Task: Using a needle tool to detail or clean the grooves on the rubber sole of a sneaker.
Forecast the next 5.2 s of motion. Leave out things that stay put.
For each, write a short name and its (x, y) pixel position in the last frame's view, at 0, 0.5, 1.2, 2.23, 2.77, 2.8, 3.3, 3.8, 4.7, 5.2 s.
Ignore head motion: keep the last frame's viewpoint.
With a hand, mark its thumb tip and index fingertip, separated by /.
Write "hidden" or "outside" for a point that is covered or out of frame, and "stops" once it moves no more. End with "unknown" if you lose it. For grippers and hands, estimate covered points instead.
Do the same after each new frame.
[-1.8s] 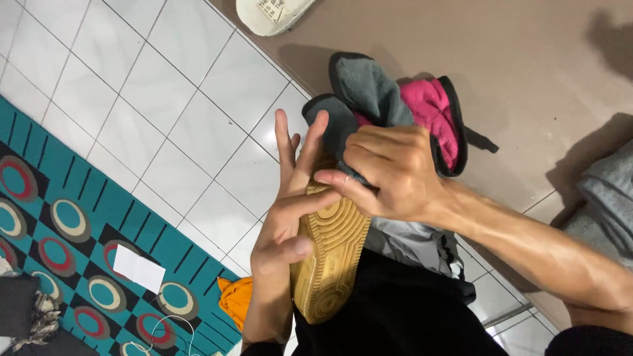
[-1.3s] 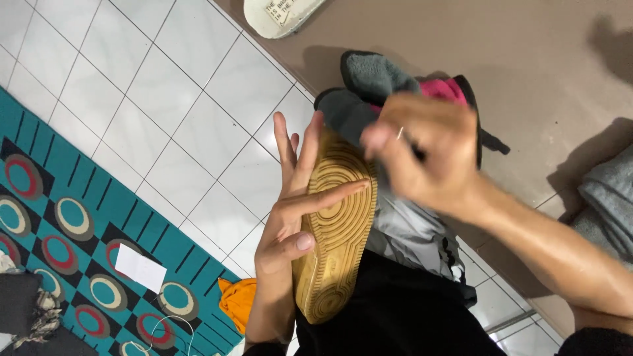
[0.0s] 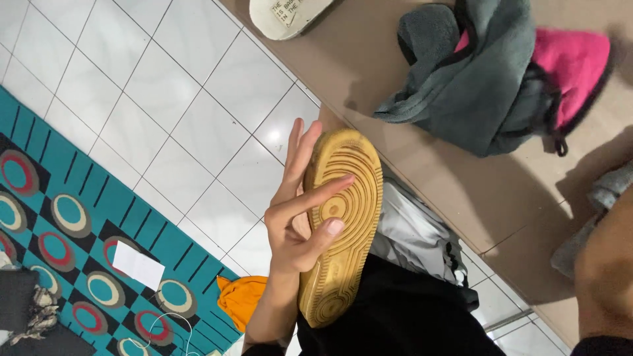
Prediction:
yellow sneaker with gum sole: (341, 227) (341, 227) (333, 234) (340, 230) (334, 234) (335, 235) (329, 232) (324, 226) (329, 228) (330, 228)
grey and pink microfiber cloth: (494, 84) (494, 84) (445, 102) (449, 104) (455, 89) (455, 88) (452, 99) stops
white-handled needle pick tool: hidden (559, 19) (559, 19) (559, 19) (573, 32) (573, 32) (577, 35) (462, 123) (371, 194) (376, 194)
left hand: (344, 225)/(350, 183) (334, 210)/(341, 178) (356, 227)/(355, 184) (331, 249)/(330, 213) (337, 234)/(343, 204) (339, 233)/(344, 202) (275, 192)/(286, 215) (263, 184)/(283, 200) (251, 178)/(277, 194) (247, 180)/(277, 194)
right hand: outside/(571, 10) (495, 18)/(534, 4) (345, 187)/(336, 167) (355, 203)/(333, 194) (466, 35)/(476, 19) (457, 35)/(478, 8) outside (440, 154)/(414, 140) (366, 209)/(334, 207) (365, 213)/(336, 213)

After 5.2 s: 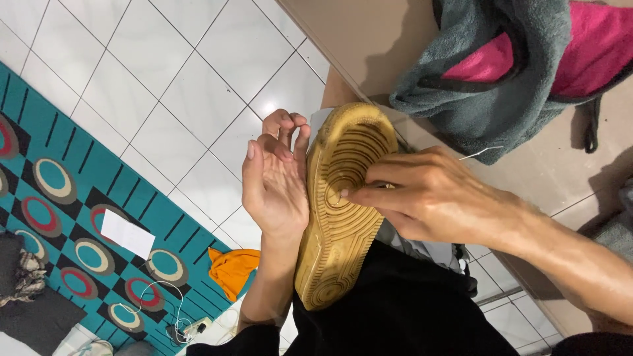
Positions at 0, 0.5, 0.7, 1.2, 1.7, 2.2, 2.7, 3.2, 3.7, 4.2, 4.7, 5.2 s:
white-handled needle pick tool: (415, 176) (422, 178) (423, 180) (439, 181) (478, 136) (628, 32) (561, 112) (415, 183) (416, 187) (423, 187) (441, 185) (466, 177)
left hand: (255, 144)/(287, 164) (259, 143)/(284, 162) (260, 143)/(285, 161) (256, 146)/(280, 161) (268, 145)/(283, 162) (264, 141)/(275, 160) (265, 139)/(283, 148) stops
right hand: (382, 197)/(350, 193) (397, 206)/(365, 201) (396, 208)/(363, 202) (405, 209)/(375, 202) (468, 133)/(423, 117) (569, 8)/outside (507, 88)/(480, 73) (380, 206)/(347, 199) (378, 213)/(347, 205) (386, 214)/(357, 208) (394, 213)/(371, 204) (421, 198)/(378, 190)

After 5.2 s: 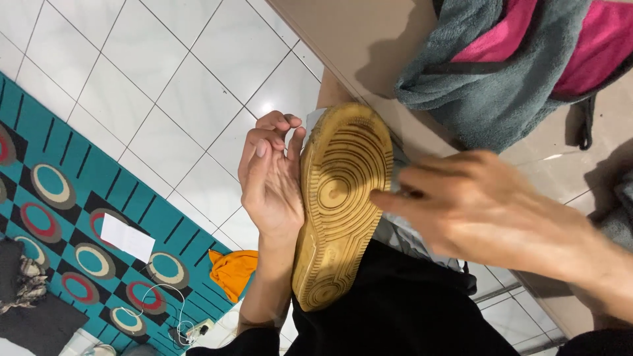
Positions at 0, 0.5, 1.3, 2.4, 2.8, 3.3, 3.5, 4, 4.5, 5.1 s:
yellow sneaker with gum sole: (339, 208) (339, 208) (337, 208) (337, 208) (337, 208) (340, 208) (344, 209) (349, 208) (355, 203) (362, 206)
white-handled needle pick tool: (465, 180) (435, 184) (441, 190) (448, 188) (442, 189) (485, 172) (495, 151) (469, 155) (480, 141) (602, 35)
left hand: (265, 147)/(279, 152) (266, 147)/(279, 151) (263, 147)/(278, 152) (264, 147)/(277, 153) (265, 146)/(279, 153) (265, 146)/(279, 151) (269, 142)/(282, 149) (274, 142)/(285, 153) (287, 151)/(295, 157) (315, 160)/(323, 157)
right hand: (420, 202)/(377, 194) (404, 218)/(362, 202) (387, 215)/(372, 206) (389, 211)/(375, 202) (385, 212)/(369, 205) (440, 172)/(404, 164) (450, 160)/(405, 141) (418, 162)/(390, 145) (426, 154)/(395, 147) (559, 21)/(530, 8)

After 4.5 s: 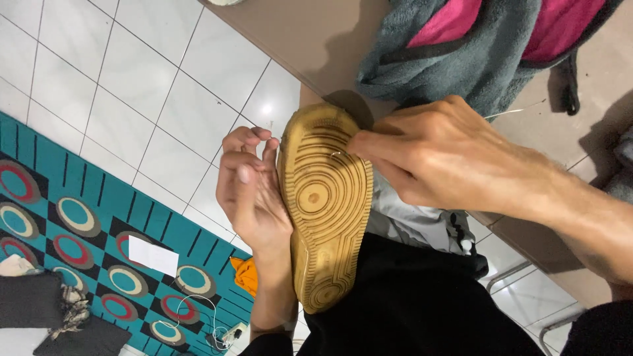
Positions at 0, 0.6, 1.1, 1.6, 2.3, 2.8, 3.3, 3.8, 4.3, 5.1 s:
yellow sneaker with gum sole: (326, 208) (331, 211) (331, 215) (327, 216) (333, 215) (334, 213) (332, 217) (321, 226) (334, 184) (329, 194)
white-handled needle pick tool: (435, 129) (532, 8) (560, 23) (513, 65) (456, 115) (458, 111) (469, 113) outside outside (394, 10)
left hand: (251, 170)/(262, 173) (278, 174)/(286, 170) (276, 171)/(287, 170) (273, 172)/(283, 171) (278, 172)/(287, 171) (278, 170)/(287, 169) (276, 164)/(280, 161) (274, 147)/(284, 123) (244, 110)/(305, 87) (271, 147)/(313, 108)
right hand: (388, 150)/(357, 147) (489, 1)/outside outside unknown

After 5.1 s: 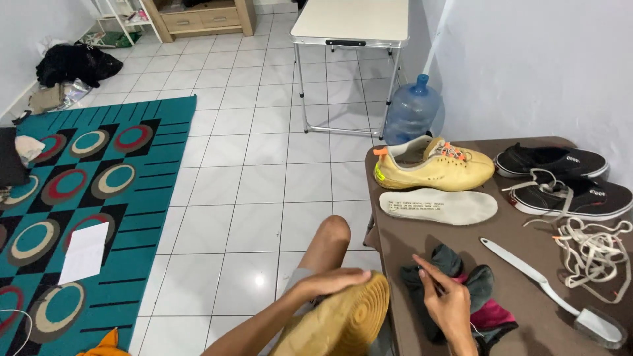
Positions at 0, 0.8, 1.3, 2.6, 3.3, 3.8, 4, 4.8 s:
yellow sneaker with gum sole: (336, 321) (344, 332) outside (331, 341) (335, 347) (338, 343) (334, 343) (392, 275)
white-handled needle pick tool: (450, 295) (481, 292) (372, 276) (392, 297) (398, 301) (400, 298) (450, 288) outside
left hand: (367, 272)/(369, 281) (339, 294)/(355, 302) (331, 293)/(353, 300) (322, 278)/(335, 290) (330, 280)/(347, 291) (331, 275)/(344, 292) (328, 313)/(346, 305) (362, 288)/(404, 244)
right hand: (423, 277)/(419, 261) (447, 279)/(445, 259) (340, 258)/(325, 254) (361, 279)/(343, 267) (367, 288)/(349, 277) (373, 277)/(354, 264) (400, 276)/(406, 254) (509, 342)/(515, 319)

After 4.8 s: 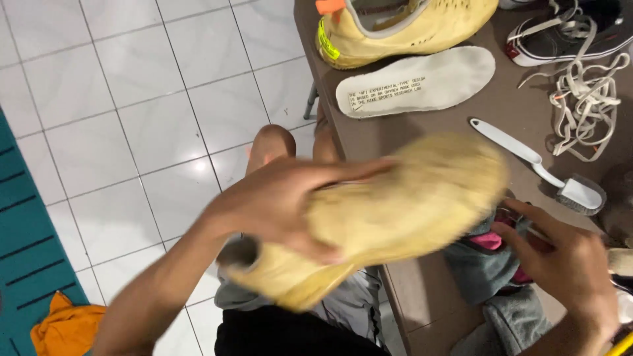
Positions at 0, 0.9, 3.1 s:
yellow sneaker with gum sole: (371, 218) (429, 131) (466, 181)
white-handled needle pick tool: (544, 232) (547, 260) (524, 274)
left hand: (333, 258)/(383, 166) (457, 146)/(492, 108) (199, 143)/(297, 76)
right hand: (503, 235)/(512, 206) (526, 250)/(523, 215) (278, 349)/(271, 292)

